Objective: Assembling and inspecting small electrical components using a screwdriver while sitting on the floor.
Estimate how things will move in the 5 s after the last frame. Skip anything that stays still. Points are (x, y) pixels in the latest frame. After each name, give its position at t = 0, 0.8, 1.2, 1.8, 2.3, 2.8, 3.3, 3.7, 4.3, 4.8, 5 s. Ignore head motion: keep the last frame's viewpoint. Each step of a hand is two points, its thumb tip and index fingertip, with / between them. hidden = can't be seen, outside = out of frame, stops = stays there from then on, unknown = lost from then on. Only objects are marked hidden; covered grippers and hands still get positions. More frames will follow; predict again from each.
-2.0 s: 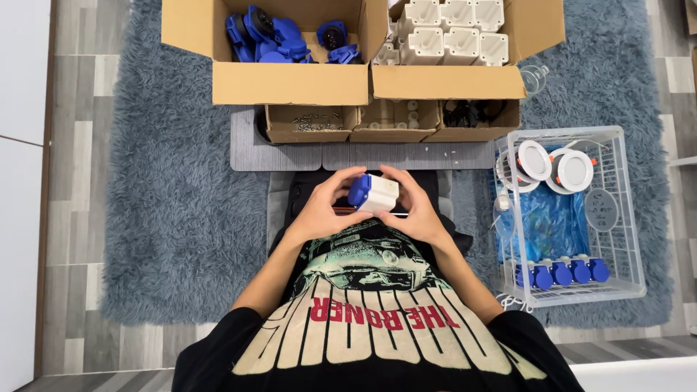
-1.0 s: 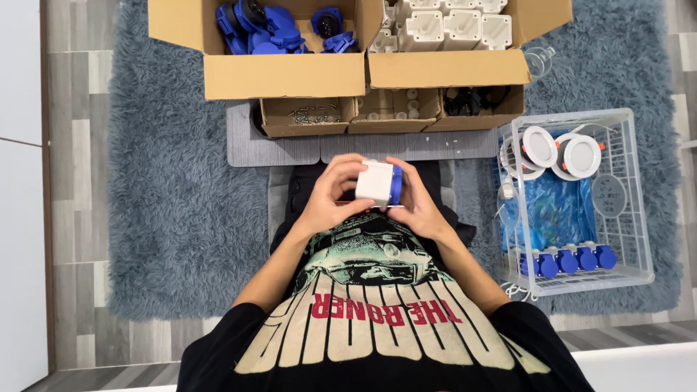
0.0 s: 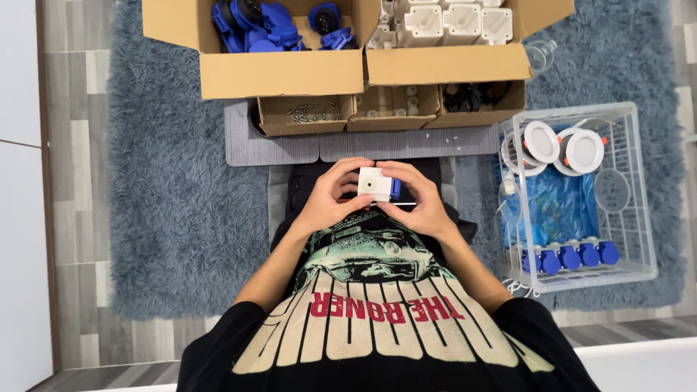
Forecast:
assembled blue and white socket: (378, 185) (598, 158) (604, 188) (608, 212) (616, 235) (593, 226) stops
left hand: (373, 198)/(371, 163) (392, 212)/(396, 191) (412, 225)/(418, 208) (397, 220)/(401, 202) (399, 226)/(402, 207) (326, 49)/(322, 25) (316, 54)/(323, 13) (308, 47)/(324, 16) unknown
right hand: (376, 204)/(381, 172) (575, 183)/(611, 161) (696, 273)/outside (602, 217)/(615, 202) (611, 227)/(623, 222) (492, 179)/(493, 175) (358, 208)/(359, 200) (365, 208)/(366, 199) (460, 106)/(461, 110) (443, 97)/(451, 91) (444, 100)/(450, 91)

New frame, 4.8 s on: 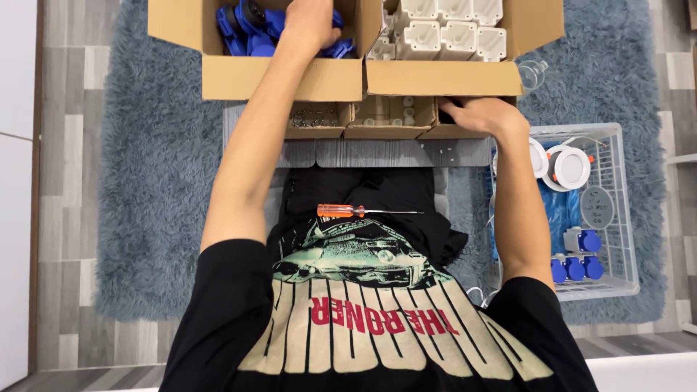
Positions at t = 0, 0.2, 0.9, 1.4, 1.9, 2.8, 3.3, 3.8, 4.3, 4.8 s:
blue socket cover with black core: (335, 20) (330, 6) (309, 147) (350, 163) (354, 156) (352, 149) stops
black rubber gasket: hidden hidden (470, 104) (484, 109) (409, 150) (366, 180) (365, 181) (363, 171) (354, 152) (354, 151)
left hand: (330, 31)/(323, 5) (333, 20)/(316, 20) (317, 172)/(313, 119) (350, 179)/(356, 148) (355, 170)/(359, 142) (353, 186)/(357, 179) (351, 184)/(355, 185) (352, 181)/(354, 179) (345, 161)/(347, 160) (344, 159)/(345, 159)
right hand: (444, 103)/(452, 98) (445, 106)/(451, 97) (470, 105)/(467, 98) (497, 115)/(494, 105) (426, 151)/(424, 144) (378, 178)/(375, 175) (377, 185)/(377, 180) (376, 178)/(375, 177) (367, 158)/(364, 157) (365, 156)/(363, 154)

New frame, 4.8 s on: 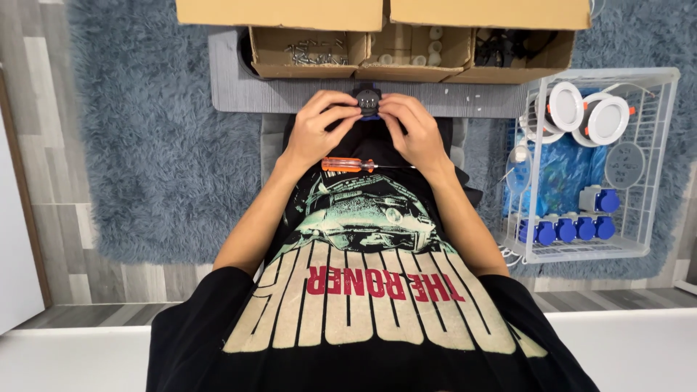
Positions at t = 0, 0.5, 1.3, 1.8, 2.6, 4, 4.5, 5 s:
blue socket cover with black core: (368, 101) (371, 102) (370, 105) (368, 103) (368, 102) (383, 122) (383, 129) (374, 125)
black rubber gasket: (369, 102) (370, 101) (369, 103) (368, 103) (368, 102) (382, 120) (382, 125) (377, 124)
left hand: (357, 112)/(359, 112) (358, 111)/(359, 110) (356, 118)/(358, 117) (367, 120)/(354, 101) (369, 119)/(353, 95) (373, 132)/(375, 110) (370, 125)/(373, 122) (358, 122)/(373, 94)
right hand: (382, 109)/(380, 108) (381, 112)/(380, 109) (381, 117)/(380, 115) (381, 117)/(381, 116) (381, 117)/(380, 115) (394, 110)/(394, 108) (395, 116)/(395, 115) (390, 111)/(392, 106)

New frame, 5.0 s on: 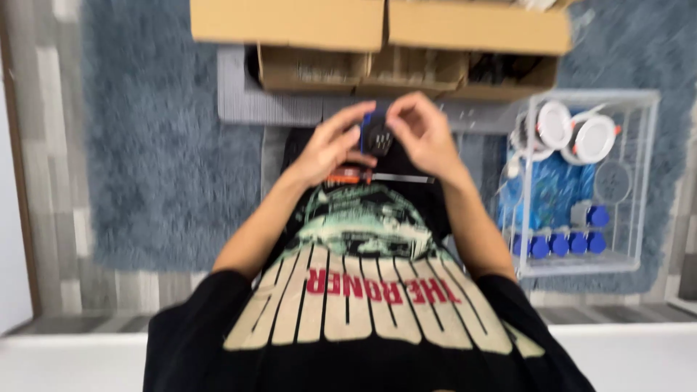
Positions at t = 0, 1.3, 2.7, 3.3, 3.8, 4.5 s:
blue socket cover with black core: (374, 134) (364, 119) (359, 121) (355, 119) (345, 114) (374, 144)
black rubber gasket: (376, 134) (365, 119) (362, 121) (357, 120) (346, 114) hidden
white socket housing: hidden hidden hidden outside (460, 100) (377, 152)
left hand: (358, 131)/(372, 106) (343, 119)/(355, 91) (349, 131)/(354, 97) (347, 135)/(349, 99) (342, 124)/(339, 90) (379, 168)/(374, 124)
right hand: (388, 123)/(390, 117) (377, 104)/(376, 104) outside outside (469, 106)/(468, 93) (372, 169)/(385, 124)

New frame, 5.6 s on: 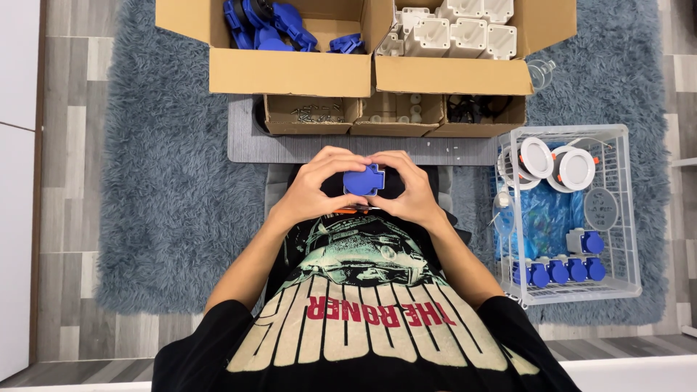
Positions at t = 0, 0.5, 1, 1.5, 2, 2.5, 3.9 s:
blue socket cover with black core: (363, 181) (360, 178) (342, 176) (335, 168) (336, 169) (335, 168) (321, 165)
white socket housing: (365, 184) (362, 173) (349, 167) (340, 159) (342, 161) (342, 159) (334, 158)
left hand: (368, 200)/(366, 169) (366, 197)/(363, 147) (358, 179)/(354, 150) (351, 171)/(342, 148) (351, 170)/(343, 149) (350, 168)/(344, 149) (334, 159)/(333, 143)
right hand: (365, 191)/(372, 160) (362, 188)/(374, 161) (369, 176)/(373, 127) (377, 108)/(381, 115) (363, 105)/(377, 103) (367, 107)/(374, 111) (356, 176)/(355, 163)

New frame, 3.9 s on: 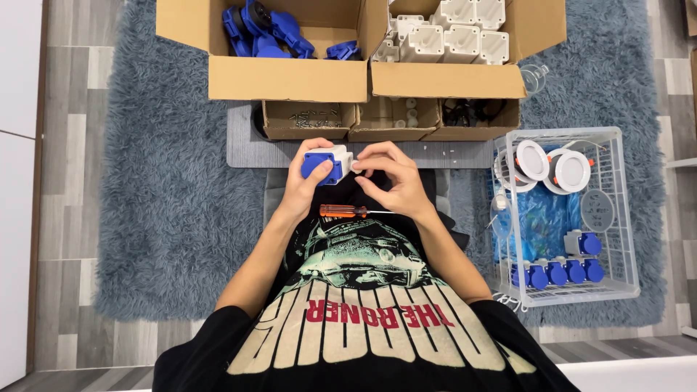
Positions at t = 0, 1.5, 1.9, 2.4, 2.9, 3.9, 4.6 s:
blue socket cover with black core: (319, 168) (329, 175) (342, 182) (366, 198) (368, 218) (344, 161) (342, 152)
white socket housing: (332, 161) (338, 164) (344, 164) (362, 175) (370, 196) (345, 160) (340, 159)
orange-handled screwdriver: (367, 211) (367, 211) (367, 211) hidden hidden (363, 210) (382, 177)
left hand: (332, 162)/(331, 146) (348, 175)/(342, 151) (361, 180)/(347, 150) (384, 199)/(369, 164) (382, 215)/(387, 192) (354, 177)/(349, 136) (354, 167)/(338, 137)
right hand: (355, 179)/(353, 166) (361, 174)/(359, 166) (367, 166)/(364, 160) (385, 156)/(368, 176) (379, 155)/(368, 191) (349, 220)/(351, 204) (390, 188)/(401, 146)

